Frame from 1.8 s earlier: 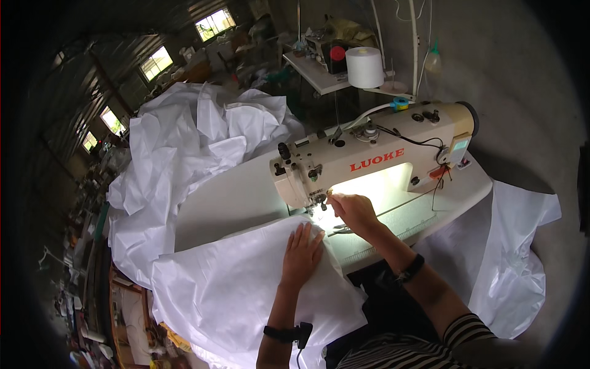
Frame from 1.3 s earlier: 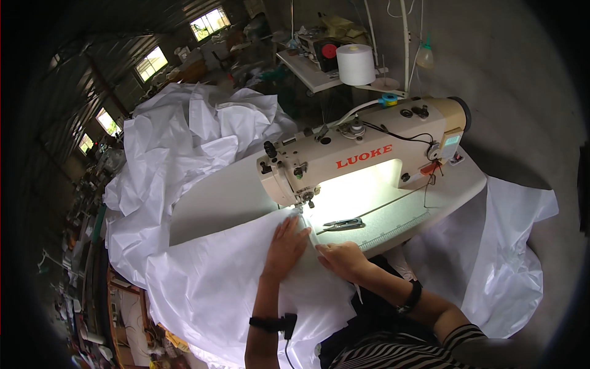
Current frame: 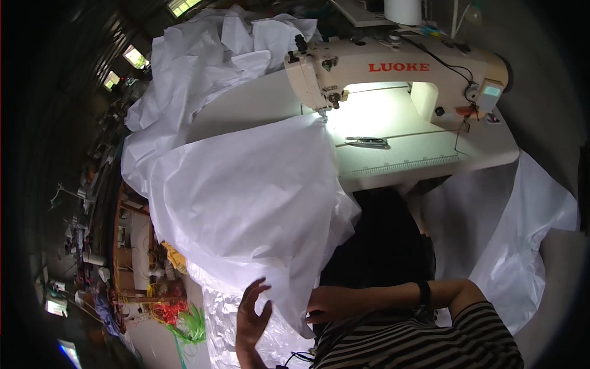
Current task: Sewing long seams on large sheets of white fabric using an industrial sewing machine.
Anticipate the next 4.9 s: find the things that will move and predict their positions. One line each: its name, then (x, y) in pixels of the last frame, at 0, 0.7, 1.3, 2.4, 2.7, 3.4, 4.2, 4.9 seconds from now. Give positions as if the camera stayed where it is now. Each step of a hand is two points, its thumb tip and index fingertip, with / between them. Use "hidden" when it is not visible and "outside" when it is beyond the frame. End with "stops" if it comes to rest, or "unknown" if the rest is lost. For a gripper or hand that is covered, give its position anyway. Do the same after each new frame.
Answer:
large white fabric sheet: (249, 205) (246, 203) (248, 200) (246, 199) (249, 209) (242, 217) (250, 194) (240, 175)
left hand: (274, 306)/(269, 291) (276, 299)/(267, 302) (262, 301)/(255, 305) (229, 298)/(227, 293) (257, 314)/(258, 307) (299, 326)/(296, 316) (338, 320)/(341, 314) (326, 215)/(327, 216)
right hand: (308, 321)/(302, 317) (348, 242)/(352, 238) (339, 296)/(342, 295) (322, 235)/(329, 238) (306, 355)/(303, 351) outside (337, 189)/(337, 164) (337, 175)/(336, 156)

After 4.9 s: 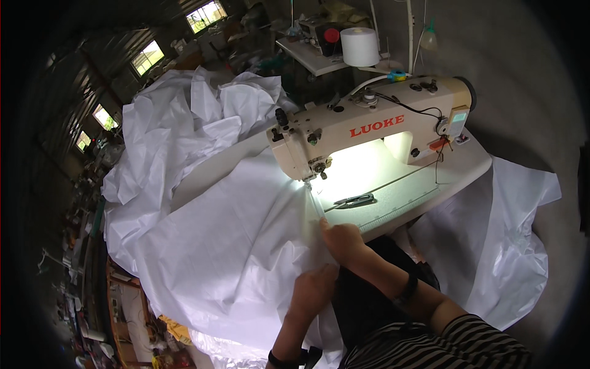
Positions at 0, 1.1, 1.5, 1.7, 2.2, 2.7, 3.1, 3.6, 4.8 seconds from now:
large white fabric sheet: (238, 254) (256, 258) (249, 254) (248, 256) (248, 265) (250, 269) (246, 268) (238, 257) (238, 244)
left hand: (331, 276)/(332, 277) (336, 313)/(310, 298) (310, 310)/(306, 305) (294, 338)/(292, 334) (335, 349)/(333, 346) (356, 348)/(356, 342) (366, 342)/(365, 337) (360, 335)/(360, 330) (319, 283)/(307, 272)
right hand: (331, 235)/(325, 217) (386, 291)/(386, 278) (360, 305)/(356, 296) (361, 299)/(359, 285) (367, 353)/(367, 350) outside/(373, 359) (351, 291)/(341, 284) (341, 252)/(332, 229) (350, 305)/(351, 300)

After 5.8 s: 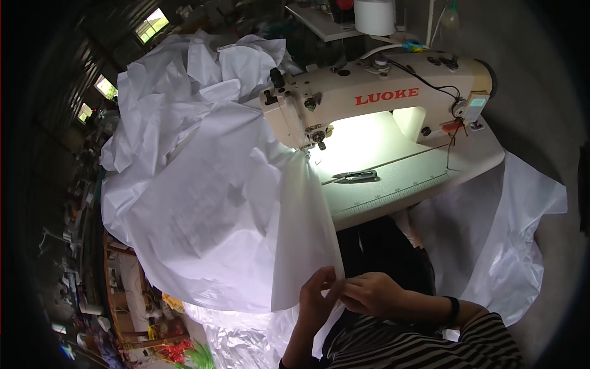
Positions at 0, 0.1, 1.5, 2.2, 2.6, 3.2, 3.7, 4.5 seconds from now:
large white fabric sheet: (226, 217) (227, 217) (224, 208) (220, 208) (219, 207) (225, 213) (204, 214) (220, 193)
left hand: (340, 279)/(338, 274) (344, 279)/(341, 276) (226, 238)/(227, 242) (230, 199)/(228, 197) (230, 194)/(228, 190) (308, 281)/(296, 271) (309, 278)/(301, 266) (301, 306)/(302, 301)
right hand: (345, 301)/(347, 295) (347, 294)/(349, 286) (323, 202)/(318, 180) (322, 192)/(312, 171) (320, 189)/(311, 167) (360, 230)/(357, 225) (262, 215)/(260, 209) (337, 290)/(333, 289)

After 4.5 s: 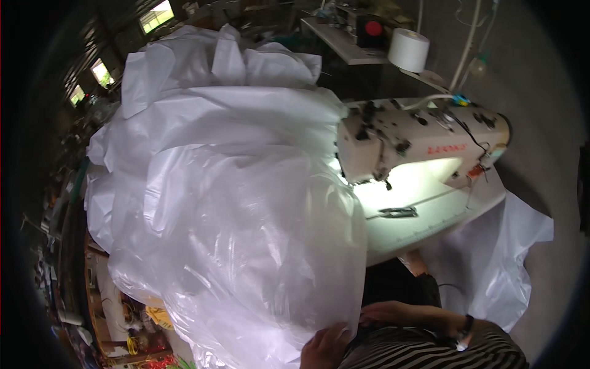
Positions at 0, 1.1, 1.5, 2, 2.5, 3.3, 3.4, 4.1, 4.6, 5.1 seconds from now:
large white fabric sheet: (244, 217) (254, 234) (232, 240) (248, 242) (262, 275) (262, 279) (269, 281) (272, 273) (267, 271) (264, 272)
left hand: (343, 337)/(345, 332) (357, 314)/(356, 313) (315, 287)/(316, 277) (122, 200)/(120, 187) outside/(375, 368) (316, 297)/(314, 284) (357, 264)/(363, 248) (357, 255)/(359, 238) (354, 222)/(356, 208) (350, 222)/(353, 209)
right hand: (368, 318)/(360, 316) (375, 310)/(372, 289) (375, 292)/(371, 294) (370, 292)/(364, 292) (392, 296)/(389, 285) (384, 318)/(386, 323) (388, 318)/(387, 324) (391, 284)/(384, 275) (386, 265)/(382, 250) (372, 227)/(373, 224)

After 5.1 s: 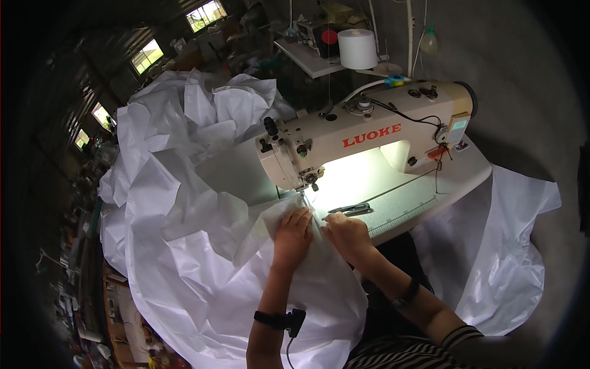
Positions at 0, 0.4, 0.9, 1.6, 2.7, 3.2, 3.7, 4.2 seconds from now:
large white fabric sheet: (232, 275) (229, 275) (229, 270) (240, 267) (234, 277) (236, 281) (240, 286) (235, 283)
left hand: (308, 226)/(309, 214) (306, 225)/(307, 210) (303, 226)/(306, 212) (311, 291)/(314, 284) (264, 333)/(260, 329) (284, 347)/(279, 348) (322, 361)/(318, 358) (255, 350)/(257, 352)
right hand: (330, 228)/(332, 226) (322, 230)/(320, 222) (321, 237)/(315, 223) (353, 277)/(359, 269) (336, 295)/(336, 280) (334, 291)/(333, 286) outside (328, 330)/(321, 327)

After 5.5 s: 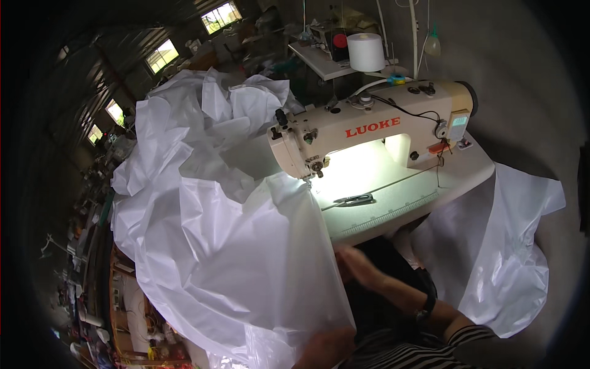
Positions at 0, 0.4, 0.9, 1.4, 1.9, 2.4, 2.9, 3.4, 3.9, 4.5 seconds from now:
large white fabric sheet: (244, 263) (236, 251) (231, 241) (233, 246) (241, 247) (242, 250) (240, 253) (239, 254) (230, 266) (229, 261)
left hand: (353, 339)/(350, 335) (345, 316)/(342, 314) (328, 263)/(323, 252) (298, 309)/(290, 296) (271, 323)/(265, 320) (305, 354)/(303, 349) (310, 350)/(311, 341) (283, 347)/(277, 340) (293, 362)/(294, 358) (321, 357)/(323, 357)
right hand: (334, 257)/(326, 255) (334, 246)/(327, 224) (323, 215)/(323, 199) (331, 311)/(336, 306) (344, 296)/(344, 283) (324, 368)/(325, 363) outside/(334, 367) (335, 363)/(337, 356) outside (342, 364)/(330, 358)

